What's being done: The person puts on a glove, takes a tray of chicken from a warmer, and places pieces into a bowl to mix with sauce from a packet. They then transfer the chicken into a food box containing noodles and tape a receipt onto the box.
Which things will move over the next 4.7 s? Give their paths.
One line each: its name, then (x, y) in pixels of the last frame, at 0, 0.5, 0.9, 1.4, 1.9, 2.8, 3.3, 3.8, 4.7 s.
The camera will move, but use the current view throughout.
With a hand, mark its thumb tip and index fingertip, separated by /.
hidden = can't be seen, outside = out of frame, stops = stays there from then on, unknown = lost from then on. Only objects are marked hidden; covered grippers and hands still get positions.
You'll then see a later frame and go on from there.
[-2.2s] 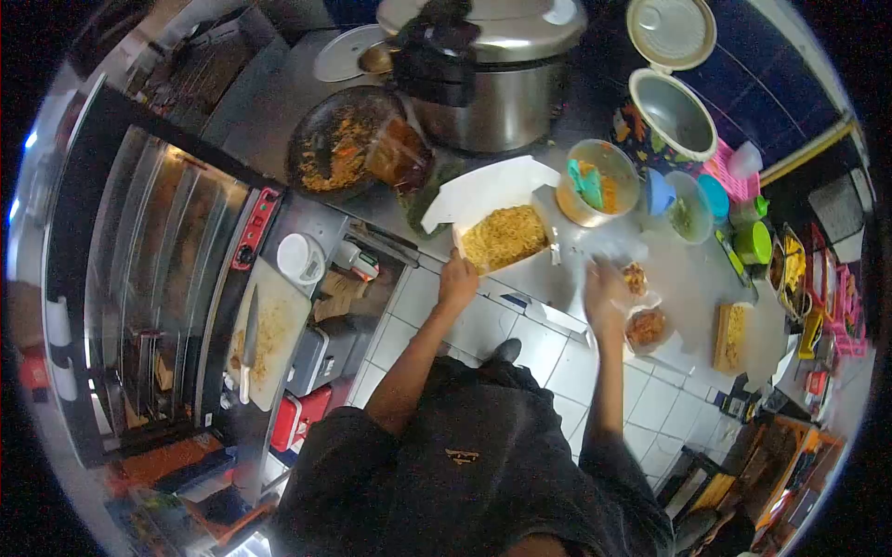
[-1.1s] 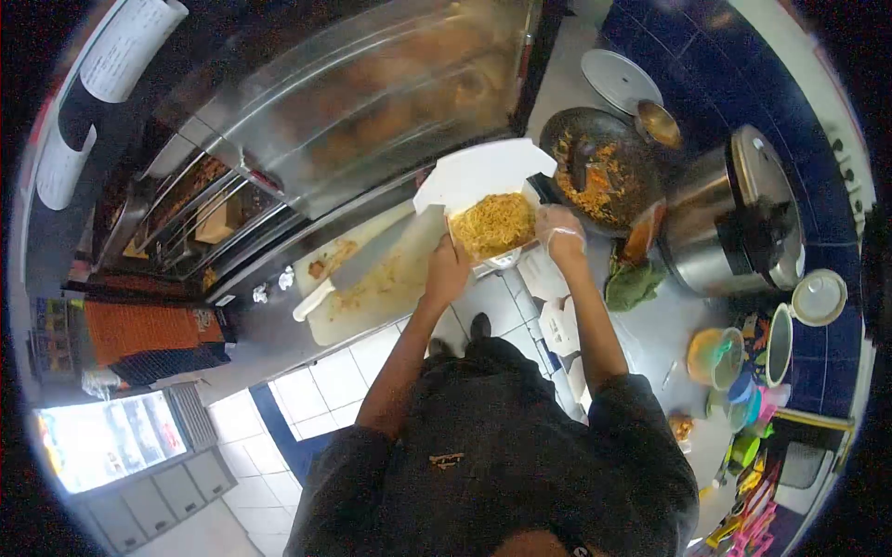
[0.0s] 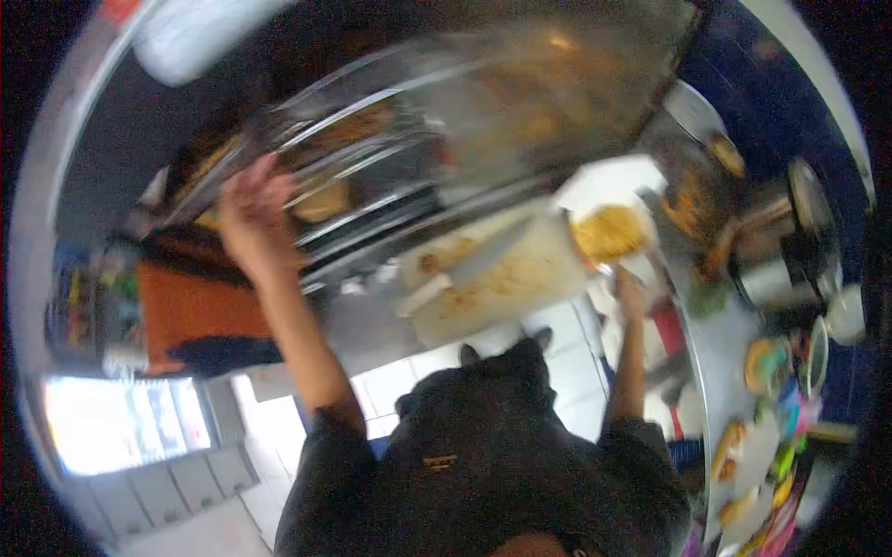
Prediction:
metal tray of fried chicken: (202, 170) (193, 183) (197, 258) (202, 263) (222, 250) (231, 252) (214, 253) (228, 278) (240, 240)
fried chicken piece: hidden hidden hidden (216, 275) (304, 169) hidden hidden hidden hidden
left hand: (230, 181)/(249, 167) (179, 200)/(196, 197) (220, 340)/(232, 324) (231, 355)/(244, 339) (224, 348)/(230, 331) (225, 356)/(231, 338) (225, 350)/(235, 331) (237, 350)/(249, 342) (226, 348)/(230, 324)
right hand: (614, 267)/(613, 275) (585, 281)/(587, 281) (250, 254)/(242, 214) (228, 280)/(209, 250) (331, 145)/(341, 130) (600, 202)/(609, 188) (229, 288)/(228, 273) (253, 276)/(237, 256) (221, 224)/(229, 180)

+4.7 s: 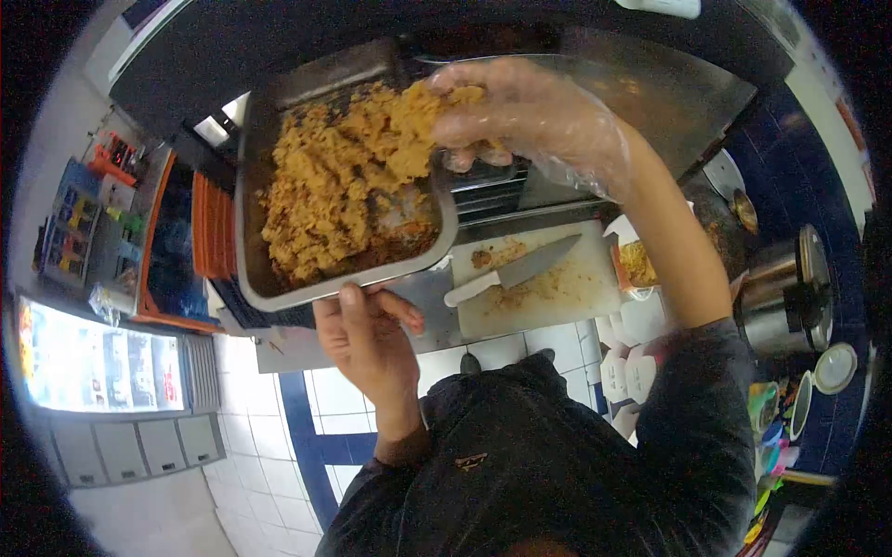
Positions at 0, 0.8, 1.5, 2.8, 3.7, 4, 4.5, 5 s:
metal tray of fried chicken: (346, 181) (326, 171) (326, 171) (325, 115) (320, 97) stops
fried chicken piece: (418, 123) (651, 259) hidden hidden hidden hidden hidden hidden
left hand: (346, 285)/(349, 261) (328, 286)/(346, 279) (335, 295)/(345, 273) (301, 135)/(320, 142) (516, 282)/(512, 283) (490, 292)/(481, 282) (476, 292)/(466, 279) (490, 309)/(478, 301)
right hand: (439, 135)/(421, 102) (655, 232)/(656, 230) (667, 224)/(664, 223) (466, 98)/(439, 98) (575, 308)/(546, 304) (606, 301)/(584, 291) (545, 310)/(543, 303) (561, 174)/(565, 153)

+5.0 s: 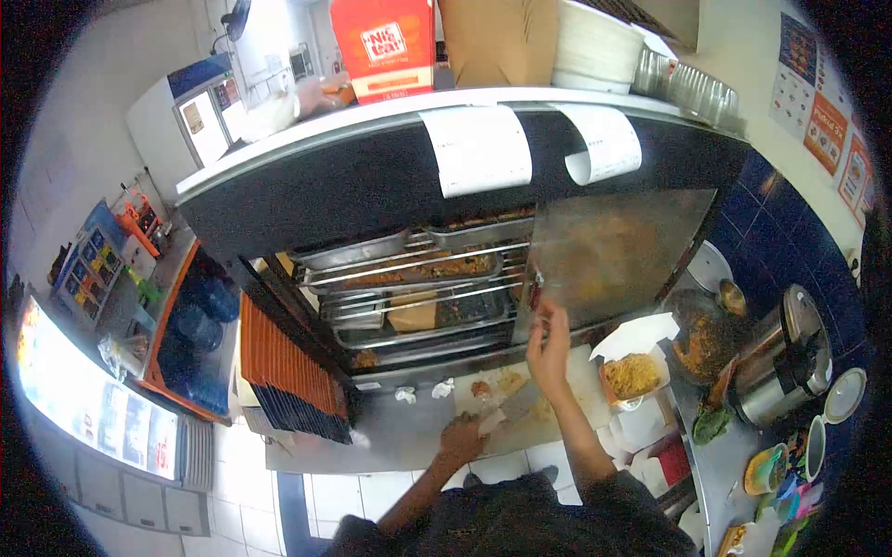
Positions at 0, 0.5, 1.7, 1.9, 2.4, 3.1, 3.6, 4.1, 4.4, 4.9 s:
white takeaway box of noodles: (633, 368) (633, 368) (633, 368) (633, 368) (636, 365) (662, 425) outside hidden hidden hidden
sliding glass warmer door: (610, 262) (456, 282) (351, 279) (351, 279) (351, 279) hidden hidden hidden hidden hidden
white paper receipt: (478, 148) (478, 148) (485, 221) (502, 357) hidden hidden hidden hidden hidden hidden
white paper receipt: (602, 142) (602, 142) (574, 261) (544, 357) (575, 385) (619, 412) outside outside hidden hidden
left hand: (487, 431)/(477, 424) (455, 475)/(460, 461) (521, 283)/(509, 260) (516, 384)/(514, 363) (588, 386)/(585, 385) (634, 405)/(634, 413) outside unknown
right hand: (541, 318)/(545, 300) (402, 349)/(396, 325) (601, 269)/(598, 263) (582, 361)/(583, 354) (668, 364)/(664, 371) (690, 442)/(686, 440) unknown

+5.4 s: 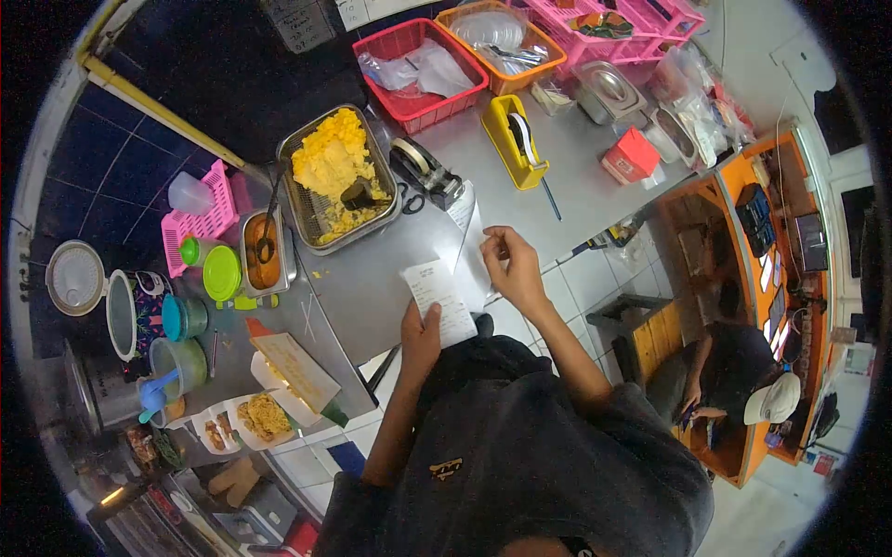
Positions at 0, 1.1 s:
white paper receipt: (438, 299) (532, 202)
left hand: (437, 302)/(438, 295) (517, 203)/(513, 211)
right hand: (489, 249)/(490, 233) (509, 170)/(534, 163)

